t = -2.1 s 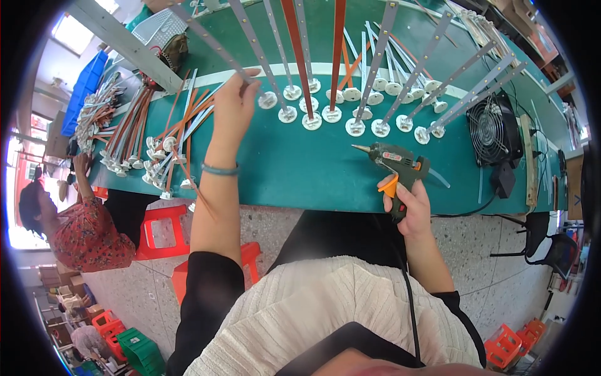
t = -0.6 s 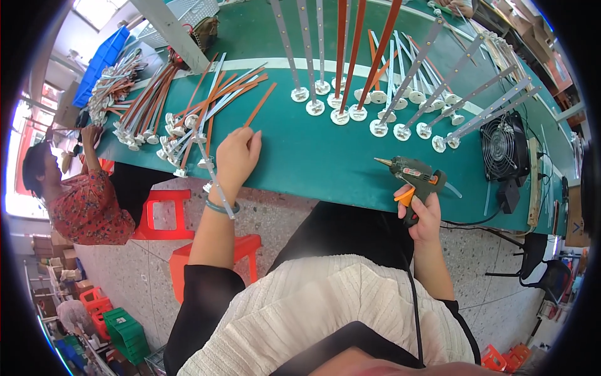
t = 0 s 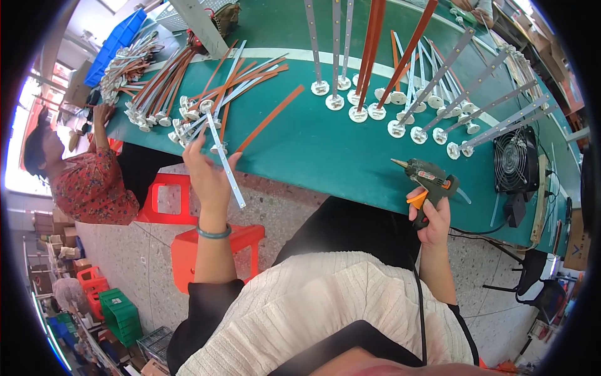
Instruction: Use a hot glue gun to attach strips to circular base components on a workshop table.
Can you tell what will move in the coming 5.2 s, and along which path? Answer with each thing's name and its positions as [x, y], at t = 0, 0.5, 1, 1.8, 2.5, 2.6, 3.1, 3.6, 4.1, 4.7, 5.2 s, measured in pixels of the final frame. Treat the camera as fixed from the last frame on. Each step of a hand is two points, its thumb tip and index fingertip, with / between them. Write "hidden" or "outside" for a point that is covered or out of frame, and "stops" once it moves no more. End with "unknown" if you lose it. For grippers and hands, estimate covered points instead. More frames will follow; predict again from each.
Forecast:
dark green hot glue gun: [430, 178] [436, 178] [453, 184] stops
LED strip with round white base: [224, 158] [256, 121] [239, 126] [194, 119] [112, 151] [136, 145] [466, 125] [356, 133] [375, 131] [366, 95] [373, 132]
orange-backed strip with round white base: [263, 124] hidden hidden [226, 156] [217, 96] hidden hidden hidden hidden hidden hidden
left hand: [233, 151]/[214, 147] [263, 104]/[260, 100] [245, 98]/[241, 97] [202, 84]/[206, 82] [112, 117]/[136, 101] [134, 118]/[160, 103] [259, 214]/[254, 220] [351, 182]/[353, 165] [281, 108]/[268, 112] [381, 162]/[382, 157] [394, 180]/[395, 171]
right hand: [426, 201]/[424, 177] [432, 200]/[430, 178] [458, 195]/[457, 195] [229, 175]/[233, 166] [220, 99]/[228, 60] [217, 145]/[209, 106] [402, 209]/[393, 204] [384, 210]/[374, 206] [393, 206]/[384, 201] [459, 204]/[467, 204] [386, 203]/[388, 201]

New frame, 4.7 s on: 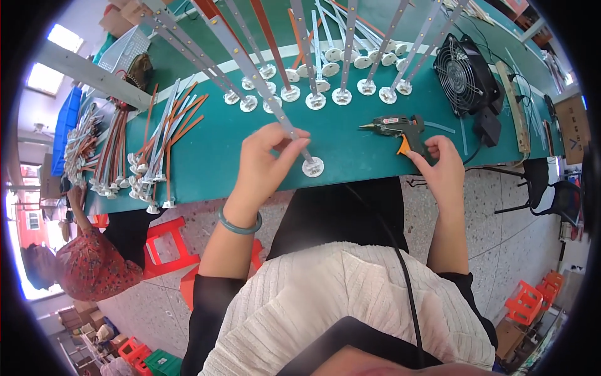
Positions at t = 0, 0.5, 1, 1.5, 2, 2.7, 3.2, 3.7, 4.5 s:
LED strip with round white base: [261, 86] [280, 117] [284, 148] [287, 166] [277, 176] [270, 168] [274, 139] [252, 166] [258, 174]
left hand: [303, 142]/[303, 137] [316, 156]/[316, 146] [292, 175]/[299, 131] [279, 164]/[295, 161] [267, 179]/[265, 180] [242, 182]/[243, 187] [224, 252]/[218, 254] [265, 189]/[263, 185] [259, 183]/[266, 187]
right hand: [417, 149]/[427, 145] [327, 179]/[331, 177] [339, 203]/[341, 215] [351, 218]/[331, 220] [336, 211]/[323, 216] [328, 206]/[314, 204] [329, 186]/[314, 182] [309, 206]/[298, 206] [315, 214]/[310, 207]

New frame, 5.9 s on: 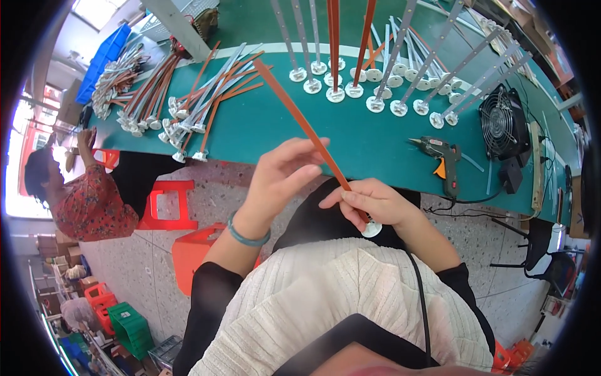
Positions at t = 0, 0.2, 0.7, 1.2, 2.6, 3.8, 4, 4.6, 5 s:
dark green hot glue gun: [441, 151] [441, 151] [441, 151] [441, 151] [387, 160] [383, 163] [388, 159] [387, 154] [387, 154]
LED strip with round white base: [316, 143] [320, 151] [327, 97] [332, 74] [328, 75] [330, 76] [323, 78] [312, 75] [303, 74]
left hand: [318, 166]/[320, 162] [331, 166]/[326, 166] [254, 218]/[253, 216] [352, 139]/[358, 133] [347, 138]/[340, 138] [347, 137]/[344, 136] [346, 137]/[344, 136] [340, 133]/[349, 127] [340, 136]/[350, 131]
right hand: [343, 194]/[325, 208] [345, 199]/[328, 214] [360, 147]/[352, 138] [408, 166]/[418, 153] [383, 183]/[383, 174] [381, 184]/[383, 167] [385, 182]/[386, 168] [382, 178]/[383, 170] [381, 177]/[387, 172]

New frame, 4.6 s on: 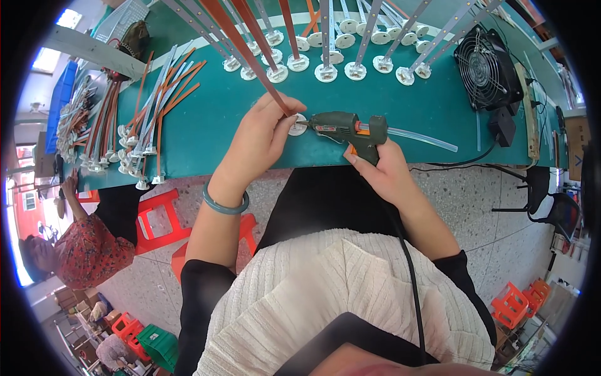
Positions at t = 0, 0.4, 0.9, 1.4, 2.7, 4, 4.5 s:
dark green hot glue gun: [352, 129] [351, 129] [353, 130] [353, 129] [398, 113] [404, 121] [403, 123]
LED strip with round white base: [249, 58] [235, 60] [234, 63] [228, 61] [188, 41] [214, 39] [214, 39]
LED strip with round white base: hidden hidden hidden hidden hidden [148, 114] [97, 134]
left hand: [290, 118]/[299, 108] [291, 121]/[300, 113] [291, 120]/[299, 112] [290, 119]/[299, 110] [252, 83]/[253, 79] [148, 117]/[140, 121] [92, 126]/[93, 124]
right hand: [352, 157]/[352, 147] [350, 156]/[356, 148] [352, 156]/[355, 144] [352, 159]/[353, 139] [386, 142]/[387, 124] [395, 151]/[392, 128] [393, 153]/[389, 128]

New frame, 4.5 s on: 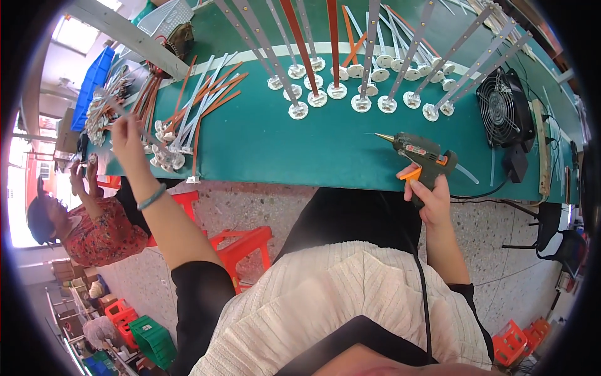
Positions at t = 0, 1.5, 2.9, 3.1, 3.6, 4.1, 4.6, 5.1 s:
dark green hot glue gun: [424, 155] [348, 166] [366, 157] stops
LED strip with round white base: [134, 125] [260, 106] [238, 122] [291, 81] [270, 88] [267, 87] stops
left hand: [131, 117]/[132, 115] [305, 147]/[292, 148] [303, 146]/[308, 140] [309, 140]/[318, 132] stops
right hand: [413, 182]/[411, 158] [350, 185]/[350, 170] [365, 181]/[362, 166] [369, 181]/[366, 172] [365, 183]/[367, 169] [366, 182]/[367, 168] [366, 182]/[370, 173] [367, 181]/[368, 167]

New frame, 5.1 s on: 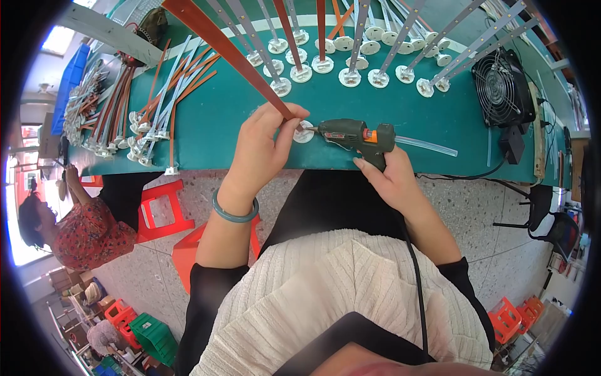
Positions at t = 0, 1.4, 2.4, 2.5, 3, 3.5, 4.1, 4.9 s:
dark green hot glue gun: [359, 137] [404, 125] [407, 130] [407, 130] [437, 137] [454, 169] stops
LED strip with round white base: [239, 62] [201, 35] [206, 34] [207, 33] [211, 33] [269, 56] [404, 78] [390, 88]
left hand: [294, 120]/[301, 114] [244, 71]/[234, 65] [230, 90]/[223, 77] [242, 87]/[234, 77] [244, 82]/[241, 75] [307, 152]/[309, 138] [95, 182]/[85, 174] [337, 173]/[332, 164]
right hand: [358, 161]/[359, 146] [400, 152]/[393, 132] [402, 155]/[395, 133] [402, 156]/[396, 133] [441, 147]/[443, 147] [307, 137]/[300, 113] [383, 99]/[379, 91] [366, 127]/[363, 119]

